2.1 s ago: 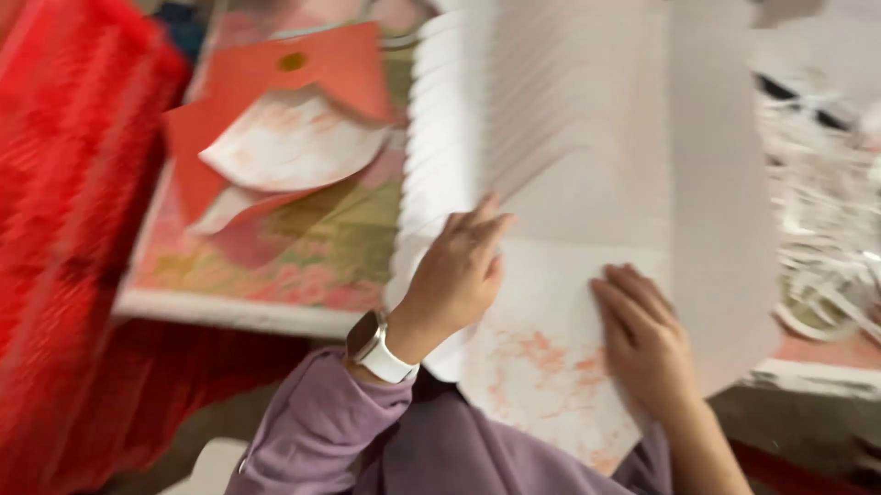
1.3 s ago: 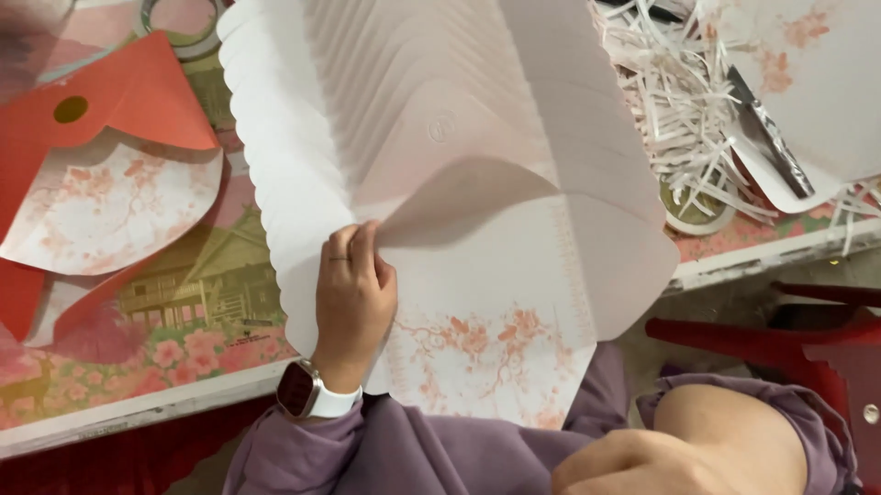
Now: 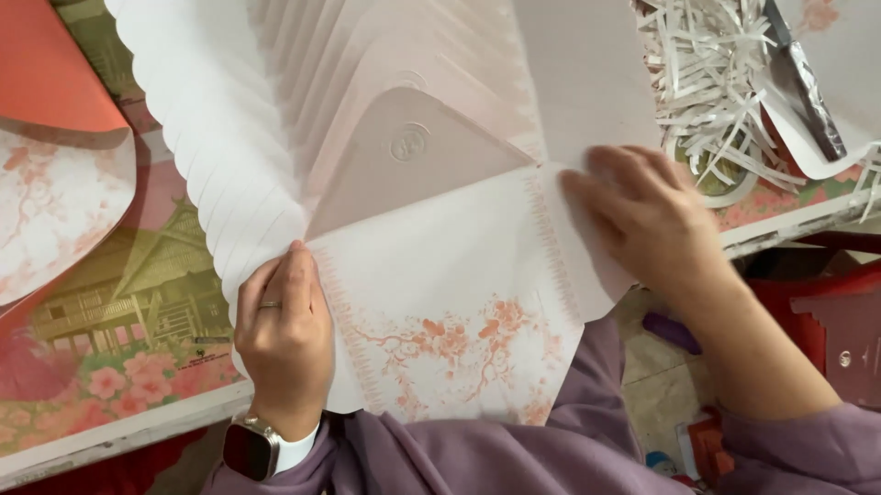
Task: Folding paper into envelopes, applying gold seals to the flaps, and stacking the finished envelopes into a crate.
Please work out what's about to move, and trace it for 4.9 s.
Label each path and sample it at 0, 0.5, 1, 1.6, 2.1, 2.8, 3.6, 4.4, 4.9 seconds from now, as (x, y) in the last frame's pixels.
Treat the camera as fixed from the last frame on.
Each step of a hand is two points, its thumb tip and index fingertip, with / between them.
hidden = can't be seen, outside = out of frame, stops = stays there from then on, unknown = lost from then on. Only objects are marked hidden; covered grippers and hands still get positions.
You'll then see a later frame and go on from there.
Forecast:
red floral paper envelope: (438, 275) (435, 282) (437, 276) (463, 262) (463, 276) (459, 262) outside stops
red floral paper envelope: hidden hidden hidden hidden (429, 153) (429, 153) (449, 287) (438, 295) (436, 293)
left hand: (303, 250)/(303, 250) (303, 255)/(314, 251) (264, 304)/(251, 287) (351, 297)/(334, 262) (347, 274)/(367, 225) (344, 375)/(316, 311) (303, 273)/(302, 244) (306, 262)/(307, 270) (311, 266)/(313, 259)
right hand: (589, 194)/(576, 175) (552, 230)/(542, 195) (544, 228)/(533, 216) (543, 230)/(541, 231) (537, 231)/(515, 198) (515, 309)/(531, 277) (476, 299)/(453, 263) (556, 204)/(544, 191) (552, 238)/(541, 201)

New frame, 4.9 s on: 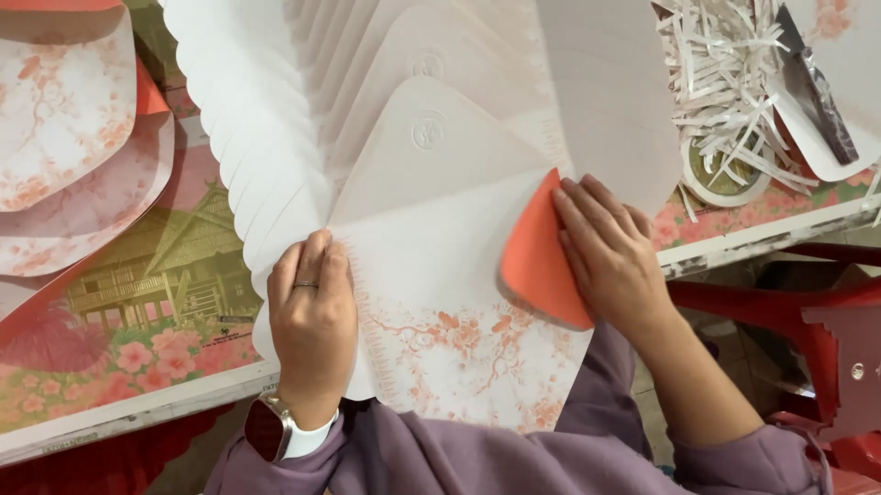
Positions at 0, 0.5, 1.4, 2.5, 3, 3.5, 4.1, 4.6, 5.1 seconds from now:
red floral paper envelope: (454, 282) (450, 279) (463, 277) (454, 238) (27, 95) stops
red floral paper envelope: hidden hidden (445, 155) (445, 155) (452, 240) (462, 223) (456, 226) (432, 221) (470, 229)
left hand: (336, 249)/(339, 243) (282, 338)/(287, 297) (355, 272)/(345, 215) (314, 346)/(320, 309) (235, 256)/(224, 213) (356, 218)/(353, 169) (363, 215)/(361, 171) (353, 214)/(349, 177) (364, 216)/(350, 162)
right hand: (570, 230)/(561, 193) (561, 223)/(549, 201) (556, 219)/(547, 149) (565, 282)/(553, 272) (553, 360)/(582, 358) (648, 415)/(590, 451) outside unknown

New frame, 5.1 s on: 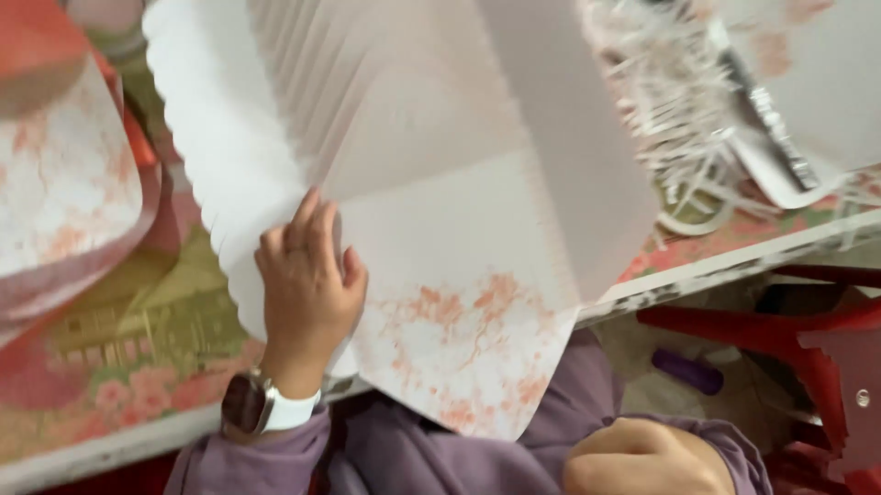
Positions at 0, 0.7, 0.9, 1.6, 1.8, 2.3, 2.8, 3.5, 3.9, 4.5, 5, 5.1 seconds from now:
red floral paper envelope: (454, 261) (451, 284) (451, 281) (455, 277) (452, 279) (446, 286) (438, 277) (460, 274) (458, 281) (459, 280) (24, 115) (20, 164)
red floral paper envelope: hidden hidden hidden hidden hidden hidden hidden hidden (425, 164) (425, 164) (454, 244) (453, 262)
left hand: (348, 251)/(333, 202) (328, 259)/(324, 244) (327, 258)/(322, 248) (323, 262)/(335, 246) (325, 265)/(334, 243) (327, 255)/(329, 245) (305, 313)/(298, 257) (348, 269)/(327, 191) (353, 269)/(382, 211) (345, 343)/(319, 290) outside outside
right hand: (531, 467)/(561, 490) (554, 182)/(547, 162) (550, 176)/(545, 161) (649, 197)/(639, 170) (565, 224)/(559, 190) (540, 230)/(521, 204) (534, 226)/(521, 206) (529, 230)/(520, 141) (523, 221)/(503, 191) (530, 279)/(526, 256) (542, 379)/(489, 353) (536, 398)/(499, 376)

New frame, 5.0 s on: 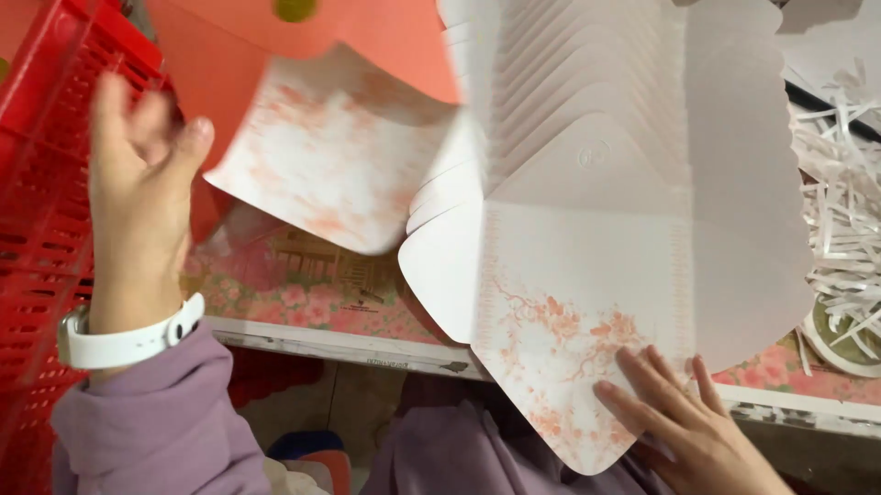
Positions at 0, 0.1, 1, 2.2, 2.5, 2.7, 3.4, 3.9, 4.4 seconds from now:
red floral paper envelope: (330, 89) (300, 117) stops
red floral paper envelope: (585, 289) (584, 302) (570, 326) (568, 312) (575, 316) (578, 317) (591, 319) (577, 310) (485, 155)
left hand: (214, 137)/(144, 88) (324, 174)/(298, 131) (485, 257)/(497, 249) (449, 276)/(457, 252) (502, 313)/(499, 257) (507, 308)/(498, 257) (500, 286)/(536, 244) (506, 341)/(554, 311) (344, 238)/(350, 222)
right hand: (641, 440)/(604, 390) (643, 447)/(612, 411) (711, 291)/(704, 288) (686, 309)/(677, 280) (681, 313)/(672, 282) (681, 311)/(668, 286) (680, 300)/(651, 258) (613, 364)/(601, 330) (700, 351)/(692, 328)

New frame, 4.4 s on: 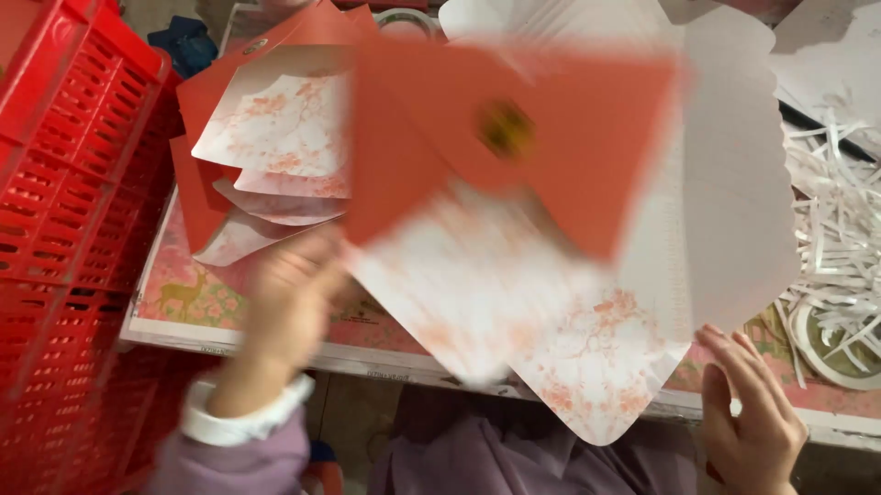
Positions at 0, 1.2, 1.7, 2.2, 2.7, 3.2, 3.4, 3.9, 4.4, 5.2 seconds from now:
red floral paper envelope: (496, 172) (370, 116) stops
red floral paper envelope: (613, 282) (548, 341) (552, 341) (552, 342) (555, 344) (554, 346) (557, 346) (553, 353) (550, 343) (516, 263)
left hand: (353, 253)/(359, 236) (457, 282)/(463, 281) (462, 287)/(467, 277) (436, 322)/(455, 298) (471, 311)/(470, 278) (455, 299)/(457, 278) (458, 301)/(463, 281) (458, 300)/(483, 259) (490, 295)/(531, 273) (395, 307)/(403, 290)
right hand: (705, 368)/(698, 346) (672, 293)/(669, 290) (770, 345)/(763, 320) (656, 327)/(650, 296) (662, 329)/(640, 312) (643, 319)/(647, 298) (647, 314)/(651, 301) (640, 313)/(634, 272) (622, 349)/(598, 317) (657, 380)/(664, 361)

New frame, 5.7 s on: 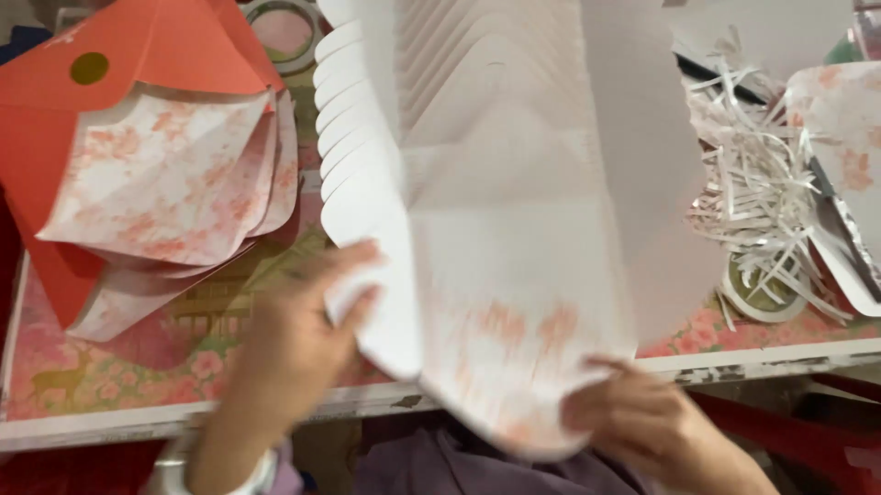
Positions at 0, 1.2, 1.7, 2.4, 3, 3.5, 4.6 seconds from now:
red floral paper envelope: (516, 282) (497, 337) (497, 336) (511, 332) (505, 329) (510, 328) (217, 127)
red floral paper envelope: hidden (499, 150) (499, 150) (499, 150) (499, 150) (499, 150) (512, 362)
left hand: (367, 289)/(366, 257) (412, 302)/(412, 289) (410, 347)/(409, 295) (414, 314)/(415, 247) (447, 338)/(476, 303) (415, 384)/(382, 321) (402, 318)/(415, 276)
right hand: (581, 449)/(566, 438) (642, 306)/(637, 276) (600, 302)/(592, 277) (590, 295)/(588, 225) (539, 378)/(515, 351) (552, 377)/(580, 335) (616, 302)/(616, 266)

